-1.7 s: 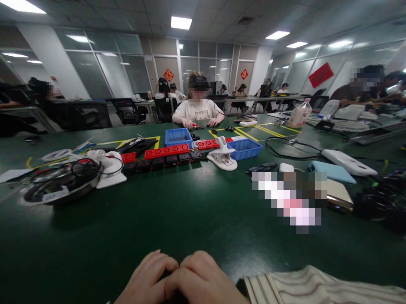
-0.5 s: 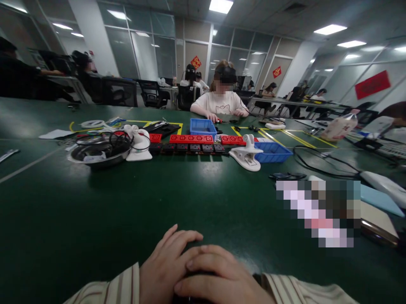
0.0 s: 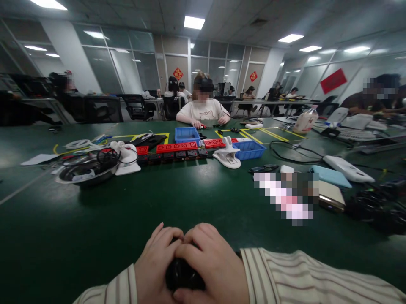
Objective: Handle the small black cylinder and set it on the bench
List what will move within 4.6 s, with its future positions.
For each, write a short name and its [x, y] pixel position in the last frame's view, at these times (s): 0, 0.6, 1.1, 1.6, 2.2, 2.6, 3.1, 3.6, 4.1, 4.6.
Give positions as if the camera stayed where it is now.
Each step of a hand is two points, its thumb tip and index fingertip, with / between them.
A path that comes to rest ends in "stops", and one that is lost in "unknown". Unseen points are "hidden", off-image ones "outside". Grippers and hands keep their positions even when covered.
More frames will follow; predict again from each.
small black cylinder: [184, 272] [187, 263] [182, 278] [184, 278] [184, 273] [186, 275] [176, 278] [187, 274] [183, 280] [186, 277]
left hand: [188, 290]/[189, 254] [182, 258]/[188, 242] [181, 278]/[188, 254] outside/[192, 238] outside/[186, 252] [192, 289]/[187, 259] [184, 288]/[192, 257] [193, 295]/[190, 249] [183, 285]/[188, 262] [193, 290]/[192, 244]
right hand: [167, 303]/[175, 261] [183, 261]/[173, 247] [179, 275]/[173, 269] outside/[165, 261] outside/[177, 255] outside/[179, 264] outside/[168, 292] outside/[180, 255] outside/[175, 274] outside/[179, 261]

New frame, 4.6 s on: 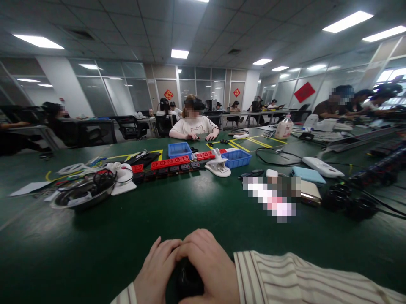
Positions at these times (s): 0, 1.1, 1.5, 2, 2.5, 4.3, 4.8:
small black cylinder: [185, 279] [185, 290] [184, 281] [183, 282] [183, 283] hidden hidden
left hand: [191, 293]/[189, 250] [194, 298]/[191, 255] [194, 296]/[190, 267] [184, 282]/[193, 266] [191, 289]/[190, 261] unknown
right hand: outside/[176, 264] [176, 303]/[169, 278] [177, 279]/[180, 269] [175, 280]/[172, 278] [175, 303]/[180, 267] [180, 269]/[173, 261] [181, 267]/[181, 264]

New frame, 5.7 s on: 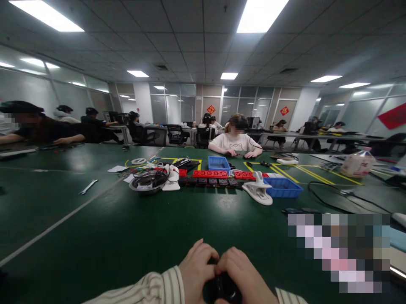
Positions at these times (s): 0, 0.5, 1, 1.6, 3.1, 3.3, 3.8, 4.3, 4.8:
small black cylinder: [221, 287] [225, 289] [219, 286] [223, 287] [226, 296] [228, 293] [216, 300] [224, 297] outside
left hand: outside/[220, 279] outside/[222, 267] outside/[225, 281] outside/[222, 276] outside/[228, 268] outside/[229, 271] outside/[226, 296] outside/[227, 282] outside/[228, 282]
right hand: outside/[219, 282] outside/[219, 270] outside/[216, 292] [215, 295]/[223, 275] outside/[217, 282] outside/[222, 273] outside outside/[216, 286] outside

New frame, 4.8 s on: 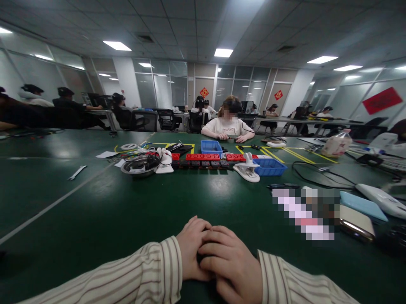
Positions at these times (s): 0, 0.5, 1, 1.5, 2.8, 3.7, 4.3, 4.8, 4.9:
small black cylinder: [206, 258] [211, 251] [209, 258] [211, 251] [207, 252] [208, 251] [214, 250] [212, 256] [215, 252]
left hand: [213, 279]/[218, 242] [214, 273]/[213, 243] [216, 279]/[219, 233] [210, 272]/[216, 242] [213, 273]/[219, 236] [217, 279]/[221, 243] [217, 272]/[216, 244] [216, 279]/[218, 240] [219, 282]/[218, 234]
right hand: [216, 279]/[199, 273] [208, 260]/[205, 244] [219, 276]/[199, 259] [212, 258]/[205, 245] [223, 271]/[204, 261] [222, 273]/[204, 268] [206, 257]/[213, 243] [219, 265]/[206, 255] [219, 262]/[209, 240]

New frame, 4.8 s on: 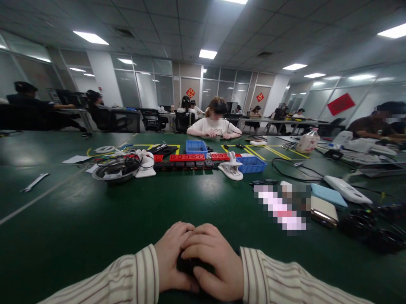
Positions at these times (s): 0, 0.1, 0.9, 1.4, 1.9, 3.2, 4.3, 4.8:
left hand: [197, 286]/[200, 243] [200, 289]/[200, 237] [196, 282]/[202, 242] [192, 283]/[198, 250] [197, 286]/[201, 238] [192, 280]/[196, 252] [195, 283]/[200, 245] [197, 276]/[198, 245]
right hand: [197, 272]/[183, 263] [196, 269]/[187, 246] [196, 273]/[180, 263] [186, 275]/[185, 252] [183, 289]/[182, 244] [191, 269]/[187, 257] [189, 271]/[181, 259] [179, 281]/[187, 243]

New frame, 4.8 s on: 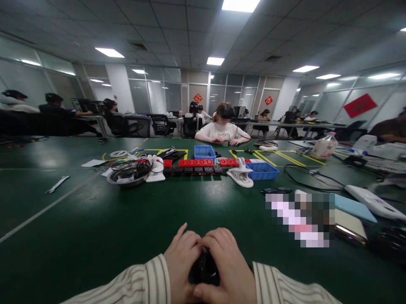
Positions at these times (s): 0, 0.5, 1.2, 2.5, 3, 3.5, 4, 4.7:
small black cylinder: [205, 269] [201, 275] [204, 269] [203, 277] [207, 268] [204, 274] [207, 272] [200, 275]
left hand: [208, 291]/[208, 257] [206, 296]/[209, 261] [205, 295]/[208, 257] [205, 302]/[208, 265] [210, 301]/[214, 247] [205, 301]/[208, 263] outside/[209, 254] outside/[214, 251]
right hand: [191, 297]/[198, 254] [204, 284]/[191, 276] [197, 276]/[195, 262] [207, 286]/[194, 283] [205, 275]/[198, 250] [204, 282]/[197, 273] [205, 292]/[198, 255] [204, 286]/[191, 284]

